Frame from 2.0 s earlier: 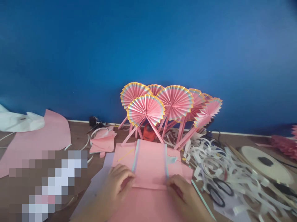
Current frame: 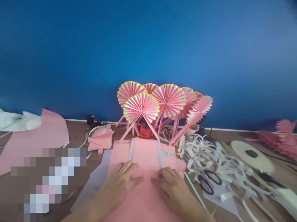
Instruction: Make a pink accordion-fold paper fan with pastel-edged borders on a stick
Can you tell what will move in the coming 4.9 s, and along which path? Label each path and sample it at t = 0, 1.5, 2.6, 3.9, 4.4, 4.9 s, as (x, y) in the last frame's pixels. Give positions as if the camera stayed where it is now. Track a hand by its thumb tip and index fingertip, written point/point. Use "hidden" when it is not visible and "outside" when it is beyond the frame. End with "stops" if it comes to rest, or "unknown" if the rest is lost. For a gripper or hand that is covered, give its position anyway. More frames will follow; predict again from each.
pink pleated paper sheet with pastel blue edges: (146, 160) (163, 153) (139, 158) (146, 163) stops
left hand: (127, 181)/(144, 179) (140, 154)/(151, 148) (145, 178)/(152, 175) (130, 172)/(134, 175) stops
right hand: (164, 187)/(151, 183) (167, 174)/(168, 161) (188, 171)/(184, 162) (163, 177)/(160, 181) stops

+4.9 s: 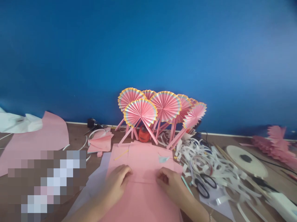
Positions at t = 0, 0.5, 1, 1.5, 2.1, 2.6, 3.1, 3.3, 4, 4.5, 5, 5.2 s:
pink pleated paper sheet with pastel blue edges: (143, 165) (145, 165) (145, 161) (132, 174) (146, 184) (128, 160) (129, 163) (145, 178) (145, 170) (145, 163) (145, 168) (146, 170)
light blue paper scrap: (163, 159) (163, 159) (163, 159) (153, 157) (165, 158) (165, 158) (165, 158) (171, 161) (163, 151) (166, 153) stops
left hand: (128, 175)/(132, 178) (134, 184)/(144, 182) (113, 174)/(121, 173) (129, 177)/(128, 187) (127, 191)/(140, 189) (122, 167)/(120, 170) (123, 174)/(124, 184) (131, 190)/(143, 187) unknown
right hand: (161, 180)/(158, 182) (162, 185)/(150, 185) (165, 187)/(152, 184) (160, 188)/(151, 183) (163, 182)/(158, 163) (177, 166)/(173, 167) (152, 187)/(144, 175) (178, 165)/(171, 157) (174, 158)/(162, 148) (167, 183)/(158, 177) (161, 184)/(158, 187) (164, 187)/(163, 193)

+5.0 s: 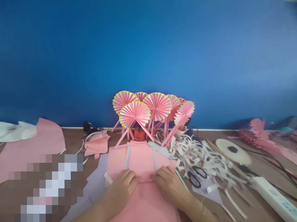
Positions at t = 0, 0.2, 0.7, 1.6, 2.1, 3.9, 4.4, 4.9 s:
pink pleated paper sheet with pastel blue edges: (141, 165) (142, 167) (142, 165) (142, 165) (142, 165) (139, 175) (111, 154) (144, 166)
left hand: (134, 181)/(138, 182) (132, 184)/(133, 187) (126, 177)/(131, 180) (125, 175)/(130, 178) (125, 176)/(131, 179) (125, 182)/(138, 173) (101, 165)/(111, 159) (137, 179)/(142, 177)
right hand: (157, 179)/(155, 182) (159, 181)/(159, 187) (159, 177)/(156, 183) (161, 178)/(157, 180) (162, 179)/(156, 177) (156, 171)/(156, 149) (183, 147)/(181, 141) (153, 180)/(151, 180)

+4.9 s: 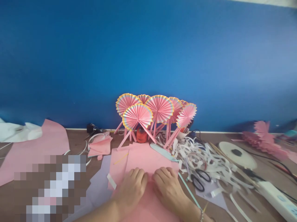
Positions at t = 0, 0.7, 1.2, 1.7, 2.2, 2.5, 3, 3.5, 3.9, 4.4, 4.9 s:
pink pleated paper sheet with pastel blue edges: (146, 168) (145, 167) (144, 166) (144, 167) (144, 167) (142, 167) (139, 167) (118, 156) (144, 160) (144, 168) (143, 168)
left hand: (139, 181)/(145, 179) (130, 174)/(136, 178) (129, 173)/(136, 176) (128, 173)/(135, 178) (132, 178)/(142, 177) (117, 172)/(130, 172) (139, 175)/(142, 181) (113, 170)/(112, 172) (140, 173)/(148, 166) (131, 179)/(138, 182) (129, 174)/(133, 179)
right hand: (156, 182)/(153, 183) (160, 174)/(156, 180) (159, 173)/(156, 175) (160, 174)/(156, 176) (159, 178)/(150, 179) (162, 181)/(153, 181) (156, 190)/(146, 187) (168, 169)/(161, 162) (161, 181)/(156, 172) (162, 181)/(156, 183) (160, 176)/(156, 180)

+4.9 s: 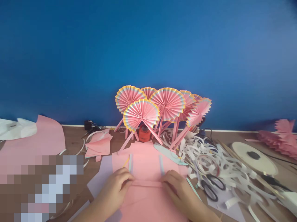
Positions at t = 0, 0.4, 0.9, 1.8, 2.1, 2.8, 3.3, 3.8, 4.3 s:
left hand: (130, 180)/(135, 185) (130, 179)/(135, 184) (129, 179)/(135, 181) (118, 173)/(129, 172) (147, 181)/(149, 176) (143, 182)/(152, 175) (134, 183)/(139, 187) (131, 177)/(134, 180) (130, 175)/(133, 178)
right hand: (167, 183)/(161, 188) (168, 181)/(164, 185) (168, 182)/(165, 186) (168, 187)/(155, 182) (166, 188)/(155, 183) (165, 187)/(158, 186) (172, 188)/(162, 186) (168, 181)/(161, 184) (168, 179)/(162, 181)

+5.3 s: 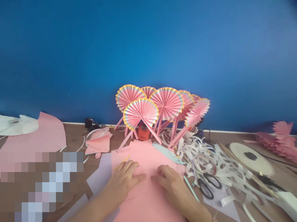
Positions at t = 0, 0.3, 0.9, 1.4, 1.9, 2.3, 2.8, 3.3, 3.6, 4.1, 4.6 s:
pink pleated paper sheet with pastel blue edges: (147, 171) (147, 171) (144, 167) (139, 165) (145, 171) (144, 172) (144, 172) (144, 172) (144, 171) (144, 171) (142, 164)
left hand: (129, 177)/(146, 176) (123, 175)/(137, 178) (144, 173)/(148, 177) (132, 174)/(142, 165) (134, 181)/(140, 183) (129, 183)/(137, 184) (130, 172)/(134, 177) (130, 172)/(135, 177) (129, 173)/(135, 177) (127, 176)/(141, 178) (134, 179)/(136, 177)
right hand: (165, 180)/(153, 180) (166, 185)/(154, 182) (161, 195)/(152, 185) (169, 182)/(164, 175) (162, 182)/(157, 185) (164, 183)/(157, 185) (163, 175)/(160, 180) (163, 175)/(160, 180) (163, 176)/(159, 179) (166, 183)/(153, 179) (165, 183)/(156, 180)

